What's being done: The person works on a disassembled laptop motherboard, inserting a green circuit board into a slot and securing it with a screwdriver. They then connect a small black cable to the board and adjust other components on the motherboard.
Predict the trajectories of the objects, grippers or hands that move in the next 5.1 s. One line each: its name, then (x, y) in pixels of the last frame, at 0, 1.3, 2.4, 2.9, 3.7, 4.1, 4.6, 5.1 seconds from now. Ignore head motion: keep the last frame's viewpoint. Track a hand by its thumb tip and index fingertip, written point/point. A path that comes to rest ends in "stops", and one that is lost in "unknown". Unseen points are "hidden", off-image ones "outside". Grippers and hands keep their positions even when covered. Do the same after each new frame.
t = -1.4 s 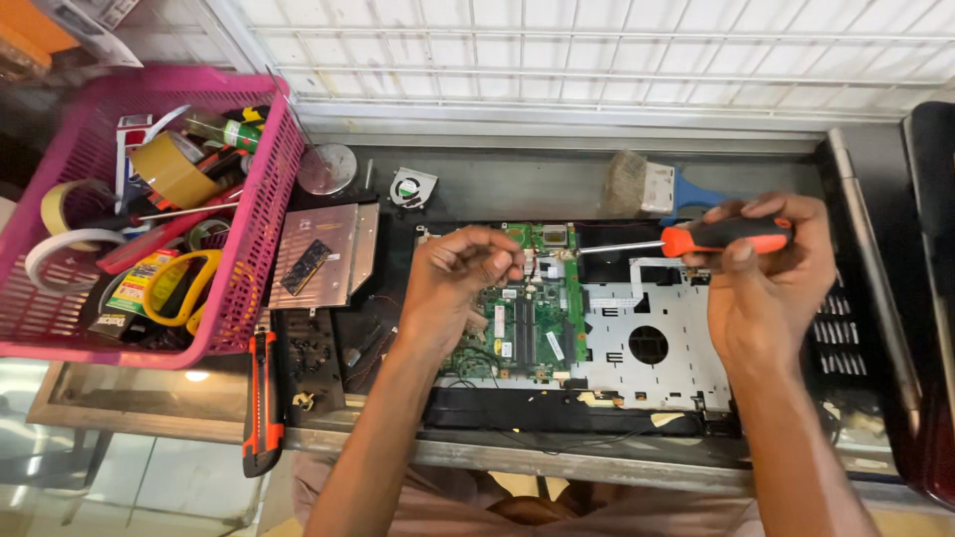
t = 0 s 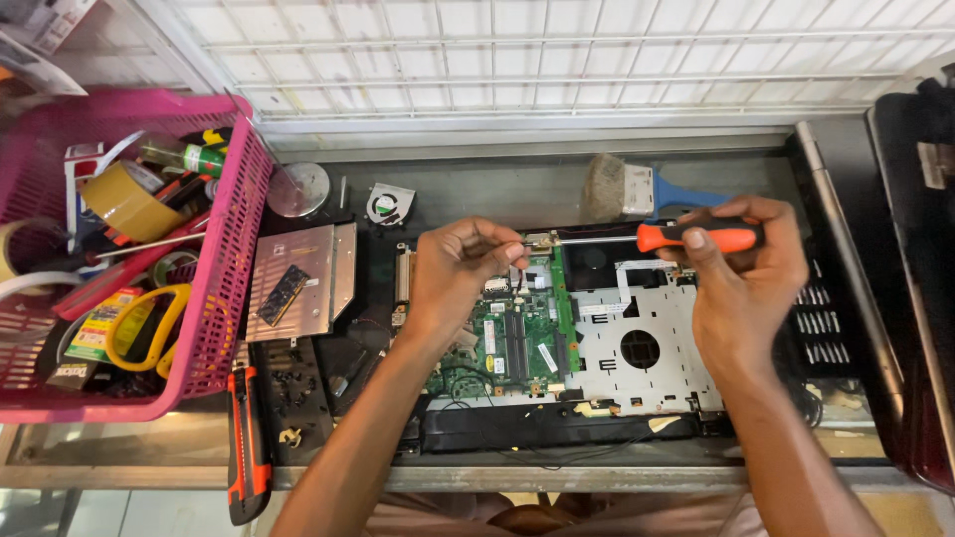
orange and black screwdriver: (664, 237) (690, 197) (577, 151) (582, 150) (586, 150) (585, 151) (581, 159) (585, 170)
thin red and black wire: (525, 274) (600, 227) (584, 227) (581, 228) hidden hidden hidden hidden
left hand: (522, 249)/(521, 245) (541, 281)/(562, 260) (535, 287)/(558, 263) (538, 288)/(552, 271) stops
right hand: (690, 226)/(724, 217) (662, 199)/(758, 149) (560, 182)/(577, 94) (560, 202)/(563, 184) (555, 206)/(554, 192) (548, 207)/(555, 186) (566, 186)/(552, 167) (551, 200)/(566, 176)

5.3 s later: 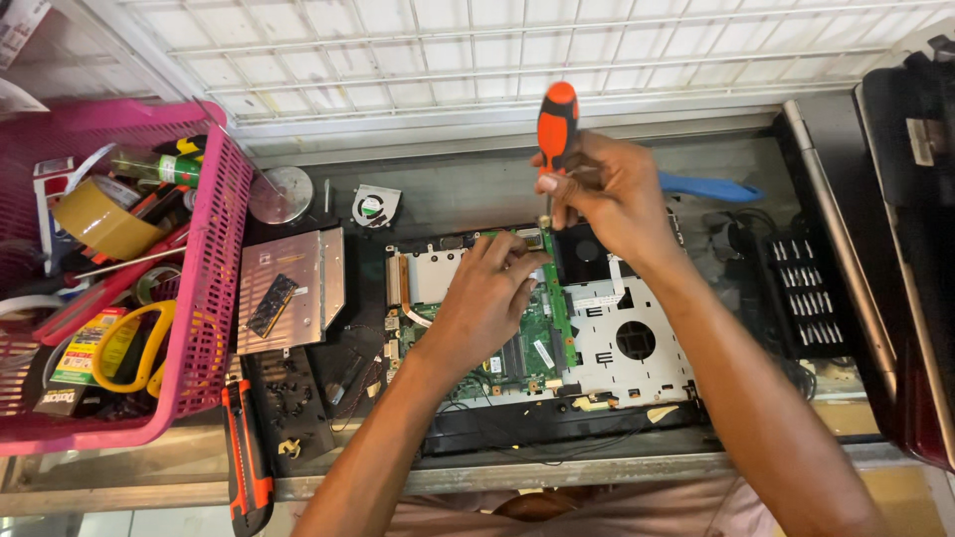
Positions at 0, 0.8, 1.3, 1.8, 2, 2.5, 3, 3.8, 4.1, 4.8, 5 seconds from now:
orange and black screwdriver: (554, 149) (629, 119) (604, 130) (577, 142) (575, 137) (669, 131) (598, 201) (644, 183) (650, 177) (632, 189) (629, 190)
left hand: (528, 283)/(545, 264) (532, 284)/(549, 263) (532, 285)/(548, 263) (531, 284)/(548, 262) (533, 284)/(550, 263) (533, 284)/(553, 258) (534, 283)/(554, 260) (554, 231)/(554, 225) stops
right hand: (533, 174)/(540, 170) (597, 135)/(598, 131) (576, 149)/(578, 142) (557, 171)/(548, 160) (548, 170)/(552, 155) (652, 152)/(661, 170) (593, 218)/(592, 202) (635, 199)/(639, 196) (642, 195)/(643, 194) (626, 205)/(627, 201) (617, 209)/(625, 202)

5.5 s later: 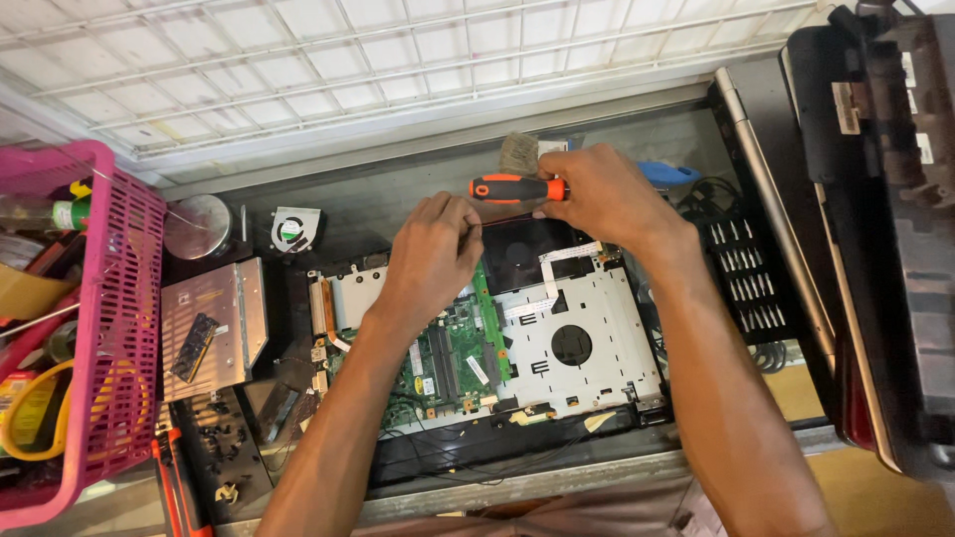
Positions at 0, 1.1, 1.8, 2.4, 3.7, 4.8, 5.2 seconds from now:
orange and black screwdriver: (546, 189) (548, 190) (547, 190) (546, 190) (538, 192) (528, 200) (529, 202)
thin red and black wire: (506, 221) (507, 220) (506, 220) (506, 219) (500, 220) (455, 232) (457, 230)
left hand: (474, 235)/(469, 231) (475, 231)/(484, 229) (458, 227)/(481, 230) (460, 232)/(478, 235) (467, 242)/(488, 227) (401, 248)/(434, 239) (412, 239)/(424, 235)
right hand: (545, 209)/(549, 195) (541, 207)/(550, 201) (541, 206)/(543, 197) (540, 209)/(547, 201) (513, 219)/(543, 202) stops

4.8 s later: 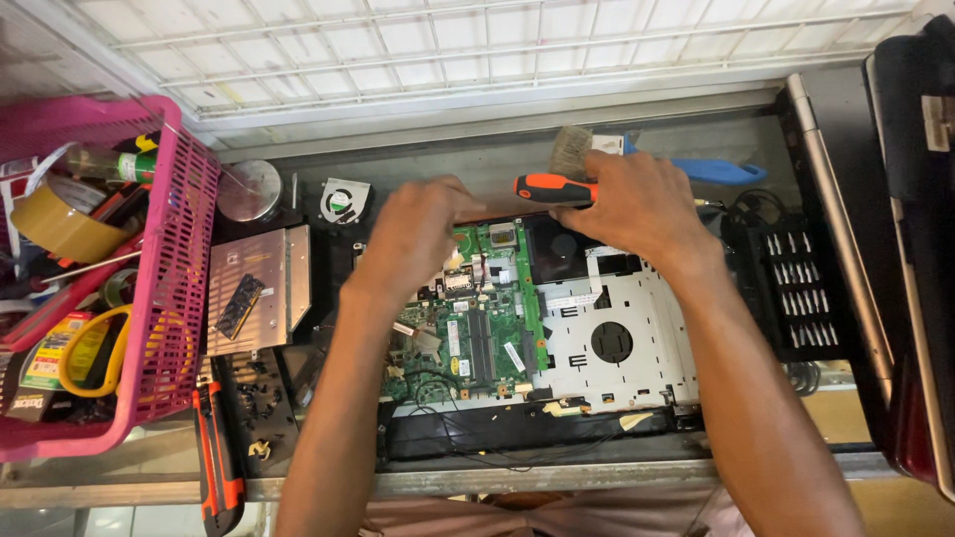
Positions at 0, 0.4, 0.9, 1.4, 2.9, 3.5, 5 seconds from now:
orange and black screwdriver: (582, 192) (582, 194) (582, 195) (585, 196) (585, 194) (601, 174) (696, 213)
thin red and black wire: (504, 218) (506, 217) (508, 216) (515, 214) (533, 212) (546, 211) (547, 211)
left hand: (449, 229)/(482, 223) (459, 221)/(472, 219) (470, 225)/(464, 226) (466, 222)/(487, 226) (477, 239)/(514, 219) (483, 237)/(513, 217) (549, 420)/(549, 398)
right hand: (561, 213)/(592, 192) (562, 217)/(594, 200) (560, 216)/(596, 202) (559, 219)/(596, 204) (560, 214)/(596, 200) (571, 196)/(599, 190) (678, 215)/(654, 138)

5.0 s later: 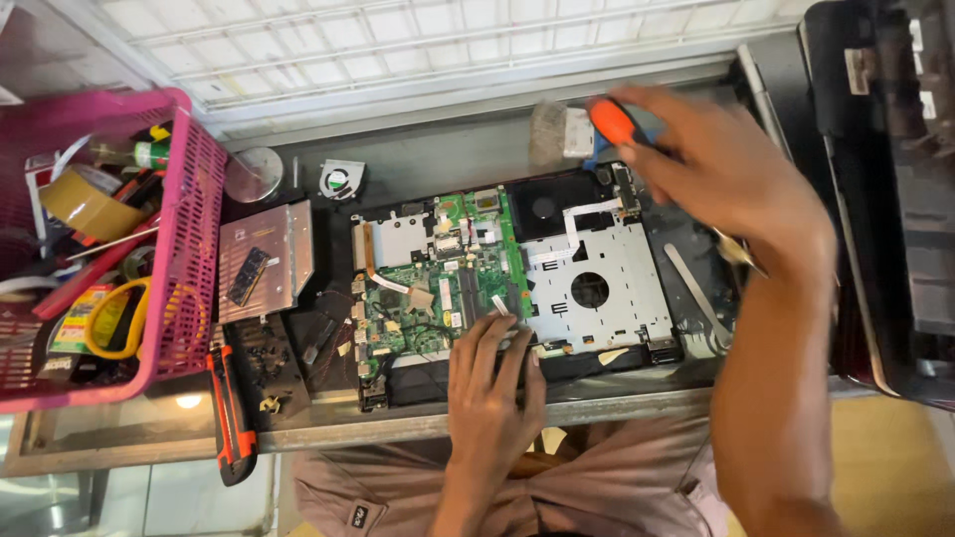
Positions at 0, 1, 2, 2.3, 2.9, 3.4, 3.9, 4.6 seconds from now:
orange and black screwdriver: (634, 137) (662, 218) (664, 216) (659, 245) stops
small black speaker module with cable: (309, 337) (309, 337) (314, 388) (383, 396) (502, 411) (504, 410) (500, 419) (492, 420)
left hand: (530, 352)/(530, 332) (421, 451)/(416, 442) (309, 410)/(313, 417) (384, 408)/(368, 400) (477, 417)/(488, 396) (481, 419)/(492, 386) (468, 433)/(493, 423) (451, 433)/(466, 422)
right hand: (630, 155)/(608, 93) (658, 223)/(679, 196) (657, 218)/(684, 197) (711, 188)/(703, 178) (516, 427)/(515, 406) (520, 421)/(514, 411) (506, 435)/(504, 431) (507, 437)/(509, 431)

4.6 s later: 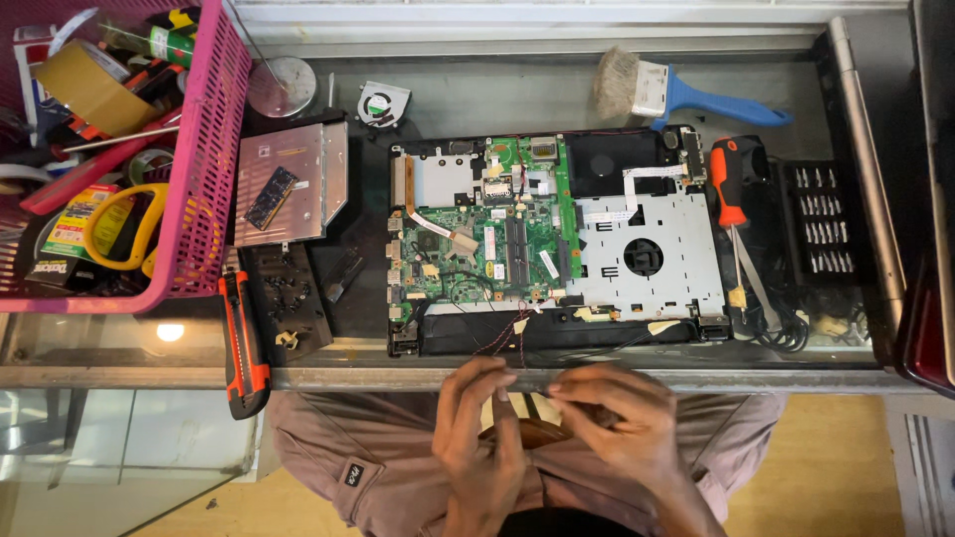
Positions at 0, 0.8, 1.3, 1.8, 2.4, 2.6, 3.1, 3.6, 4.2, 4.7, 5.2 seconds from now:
small black speaker module with cable: (531, 380) (574, 321) (560, 322) (563, 319) (559, 318) (555, 321) (564, 320) stops
left hand: (495, 389)/(513, 378) (548, 309)/(563, 308) (484, 253)/(511, 245) (526, 280)/(552, 273) (530, 275)/(545, 271) (531, 279)/(544, 273) (535, 291)/(564, 291) (538, 289)/(571, 293) (562, 293)/(570, 299) (550, 287)/(572, 294) (548, 296)/(579, 301)
right hand: (549, 399)/(553, 393) (592, 318)/(598, 307) (585, 309)/(587, 310) (589, 304)/(595, 308) (598, 296)/(590, 288) (572, 314)/(574, 299) (589, 300)/(589, 291) (595, 300)/(591, 290) (592, 304)/(586, 298) (594, 300)/(589, 299) (591, 315)/(587, 307)

